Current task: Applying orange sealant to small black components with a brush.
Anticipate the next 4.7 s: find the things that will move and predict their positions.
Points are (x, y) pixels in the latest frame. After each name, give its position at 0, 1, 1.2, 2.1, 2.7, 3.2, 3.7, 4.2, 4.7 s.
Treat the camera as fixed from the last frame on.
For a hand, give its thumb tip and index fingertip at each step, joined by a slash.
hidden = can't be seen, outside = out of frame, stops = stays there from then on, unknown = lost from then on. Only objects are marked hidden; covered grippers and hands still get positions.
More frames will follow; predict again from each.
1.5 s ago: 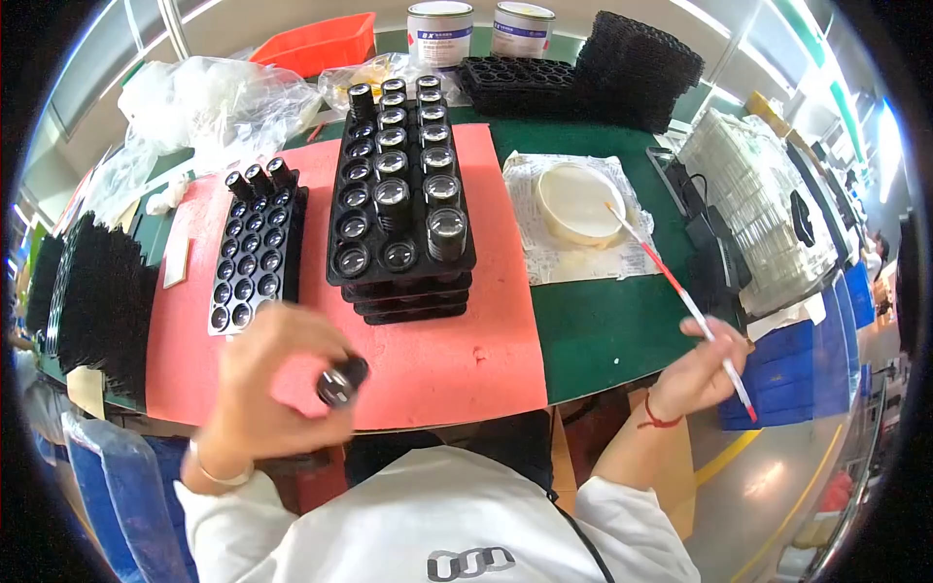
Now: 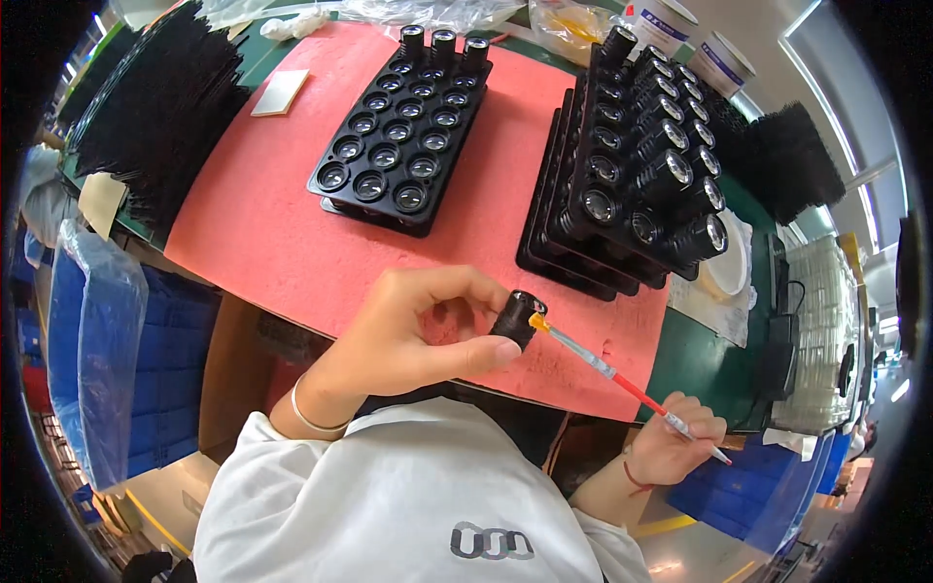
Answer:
red and white paintbrush: (627, 386) (635, 379) (632, 385) (653, 419) (769, 365) (758, 348) (652, 399) stops
black cylindrical lens component: (518, 321) (455, 69) (465, 69) stops
black cylindrical lens component: (618, 45) (618, 45) (618, 45) (616, 24) (525, 369) (524, 331) (536, 324) (530, 323) (452, 213)
left hand: (511, 353)/(505, 317) (452, 86)/(428, 69) (463, 82)/(440, 67) (620, 46)/(611, 14) (505, 377)/(538, 341) (516, 353)/(520, 310) (532, 354)/(524, 314) (519, 350)/(526, 315) (460, 251)/(449, 192)
right hand: (708, 449)/(689, 434) (706, 442)/(687, 422) (701, 441)/(681, 420) (714, 447)/(690, 432) (788, 396)/(777, 381) (792, 415)/(779, 392) (733, 444)/(710, 435) (720, 445)/(697, 434) (723, 437)/(699, 433)

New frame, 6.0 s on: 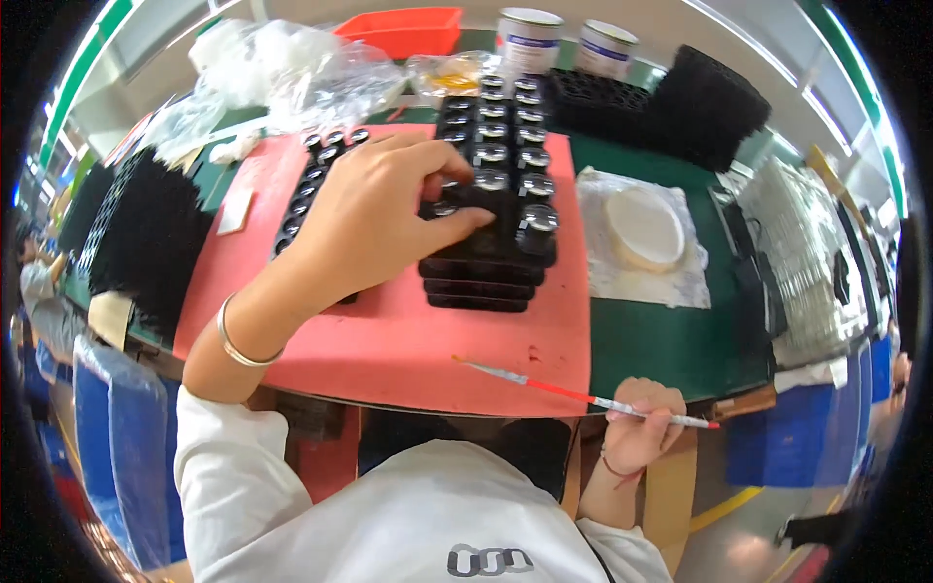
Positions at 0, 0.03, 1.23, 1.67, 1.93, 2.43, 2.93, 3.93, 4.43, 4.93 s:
red and white paintbrush: (583, 396) (586, 397) (712, 313) (716, 320) (618, 378) (593, 377) (601, 379) (587, 374) stops
black cylindrical lens component: (490, 192) (488, 190) (450, 371) (445, 355) (453, 345) (449, 346) (383, 315) (313, 158) stops
left hand: (470, 221)/(451, 179) (471, 220)/(451, 180) (445, 385)/(451, 361) (446, 376)/(434, 345) (457, 366)/(440, 337) (451, 369)/(439, 341) (390, 345)/(378, 303) (320, 166)/(309, 148) (324, 169)/(309, 153) (320, 170)/(307, 158)
right hand: (668, 416)/(640, 408) (667, 415)/(640, 409) (733, 318)/(721, 315) (775, 371)/(755, 368) (716, 400)/(687, 399) (687, 398)/(659, 395) (689, 401)/(662, 400) (681, 408)/(655, 400) (685, 405)/(657, 397) (678, 403)/(648, 393)

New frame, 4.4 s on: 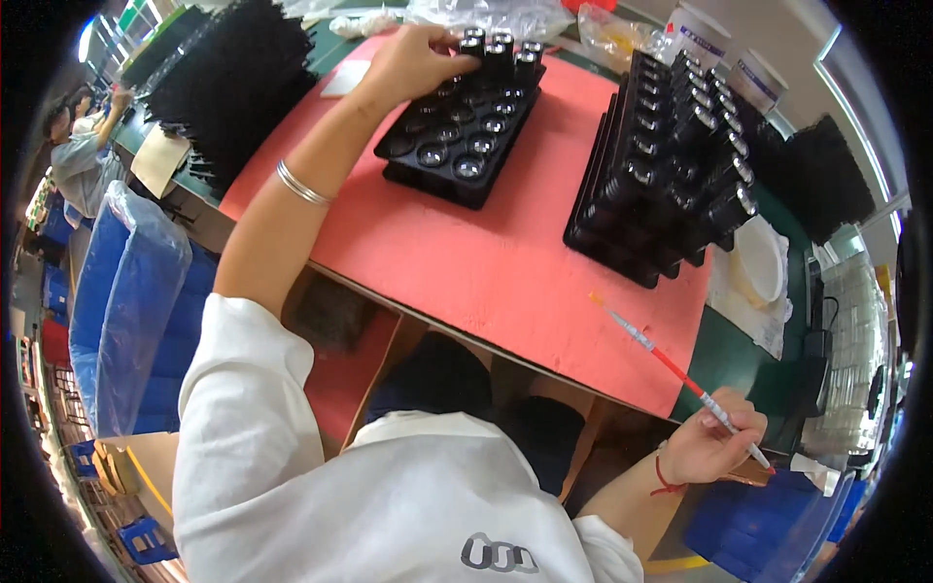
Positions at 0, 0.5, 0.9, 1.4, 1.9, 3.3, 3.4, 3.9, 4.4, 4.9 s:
red and white paintbrush: (684, 377) (689, 376) (690, 376) (691, 378) (697, 378) (767, 405) (754, 408) (718, 406) (726, 391) (731, 389)
black cylindrical lens component: (692, 125) (692, 125) (692, 125) (692, 125) (697, 125) (643, 298) (641, 299) (640, 297) (634, 331) (505, 71)
left hand: (473, 66)/(456, 48) (469, 66)/(452, 52) (472, 66)/(454, 53) (469, 64)/(454, 52) (678, 142)/(651, 88) (625, 324)/(624, 304) (624, 324)/(624, 304) (628, 324)/(628, 311) (599, 357)/(627, 323) (504, 85)/(486, 67)
right hand: (757, 438)/(733, 422) (753, 434)/(728, 416) (751, 433)/(723, 414) (745, 421)/(722, 407) (761, 410)/(737, 403) (802, 472)/(789, 461) (797, 476)/(783, 464) (774, 483)/(755, 463) (777, 456)/(755, 446) (777, 446)/(759, 438)

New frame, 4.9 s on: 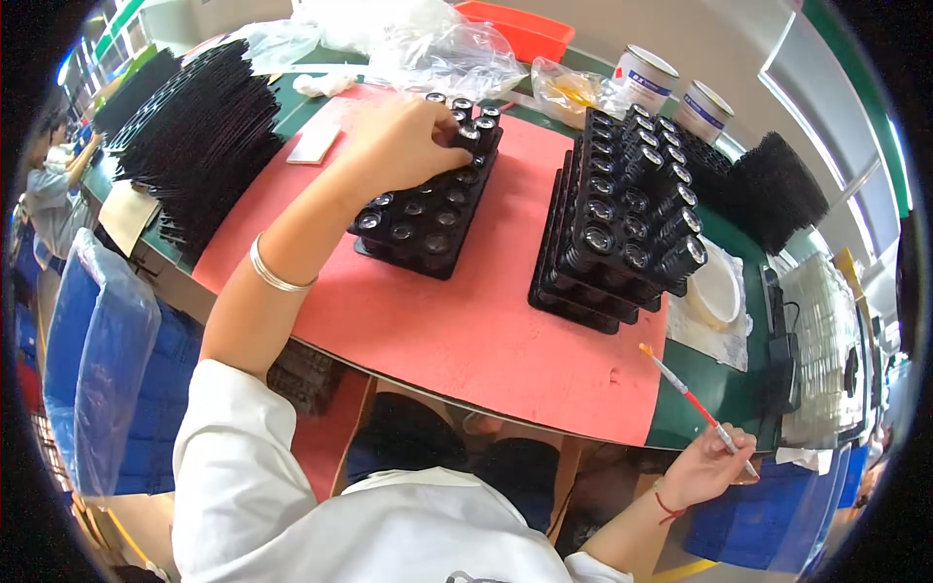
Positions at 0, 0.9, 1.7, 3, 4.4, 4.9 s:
red and white paintbrush: (701, 408) (694, 410) (763, 376) (699, 428) (702, 409) (700, 407)
black cylindrical lens component: (644, 163) (644, 163) (581, 388) (605, 351) (443, 137) (441, 135)
left hand: (465, 154)/(447, 136) (573, 160)/(540, 129) (565, 387)/(589, 367) (600, 371)/(596, 360) (441, 155)/(423, 139) (436, 153)/(419, 134)
right hand: (755, 449)/(736, 446) (749, 449)/(731, 444) (779, 391)/(767, 384) (760, 481)/(739, 470) (750, 454)/(734, 450) (751, 451)/(733, 445)

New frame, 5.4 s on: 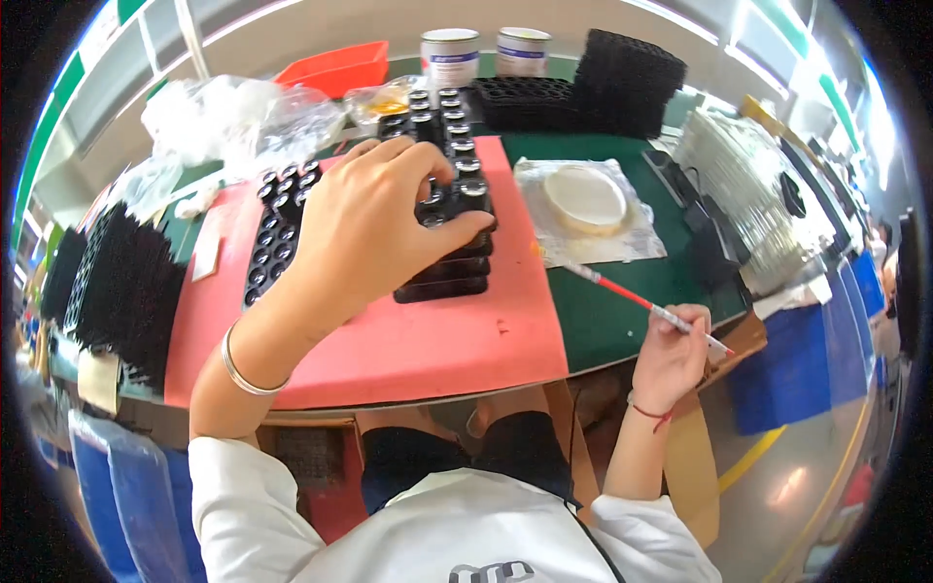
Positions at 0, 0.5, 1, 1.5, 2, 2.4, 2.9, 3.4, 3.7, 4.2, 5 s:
red and white paintbrush: (641, 302) (672, 258) (667, 240) (628, 346) (626, 356) (646, 311) (653, 302) (646, 304) (645, 306) (685, 279) (668, 284)
black cylindrical lens component: (471, 200) (499, 347) (476, 348) (475, 321) (479, 330) (454, 325) (258, 218) (266, 213) stops
black cylindrical lens component: (466, 171) (466, 171) (466, 171) (466, 171) (466, 171) (466, 171) (466, 171) (466, 171) (466, 171) (480, 240) (481, 325)
left hand: (466, 221)/(433, 183) (474, 344)/(498, 316) (468, 368)/(474, 337) (475, 341)/(470, 329) (473, 343)/(481, 328) (439, 358)/(444, 308) (263, 224)/(251, 218) (269, 217)/(243, 200) (432, 198)/(393, 167) (462, 253)/(473, 219) (479, 345)/(477, 324)
right hand: (709, 324)/(688, 320) (692, 266)/(687, 262) (715, 255)/(699, 251) (724, 363)/(708, 356) (705, 379)/(696, 368) (714, 336)/(702, 332) (712, 333)/(700, 327) (707, 332)/(693, 326) (704, 329)/(689, 322) (702, 291)/(692, 281) (736, 323)/(721, 306)

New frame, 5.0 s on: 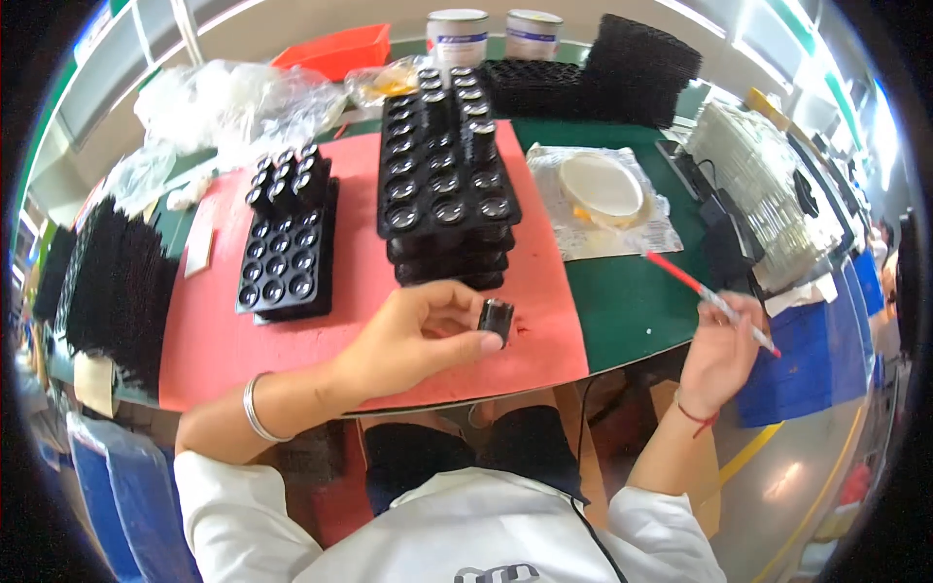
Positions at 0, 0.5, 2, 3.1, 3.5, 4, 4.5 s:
red and white paintbrush: (685, 278) (636, 345) (654, 296) (647, 299) (646, 300) (672, 282) (682, 247)
black cylindrical lens component: (496, 322) (492, 311) (303, 203) stops
black cylindrical lens component: (433, 109) (433, 109) (433, 109) (433, 109) (433, 109) (421, 95) (473, 337)
left hand: (495, 343)/(491, 320) (494, 333)/(488, 314) (310, 218)/(290, 202) (307, 216)/(274, 205) (371, 124)/(336, 114) (427, 127)/(412, 89) (464, 351)/(474, 321)
right hand: (753, 320)/(738, 302) (723, 376)/(710, 362) (720, 324)/(702, 318) (708, 322)/(691, 315) (707, 325)/(692, 318) (720, 307)/(704, 294) (695, 251)/(690, 249)

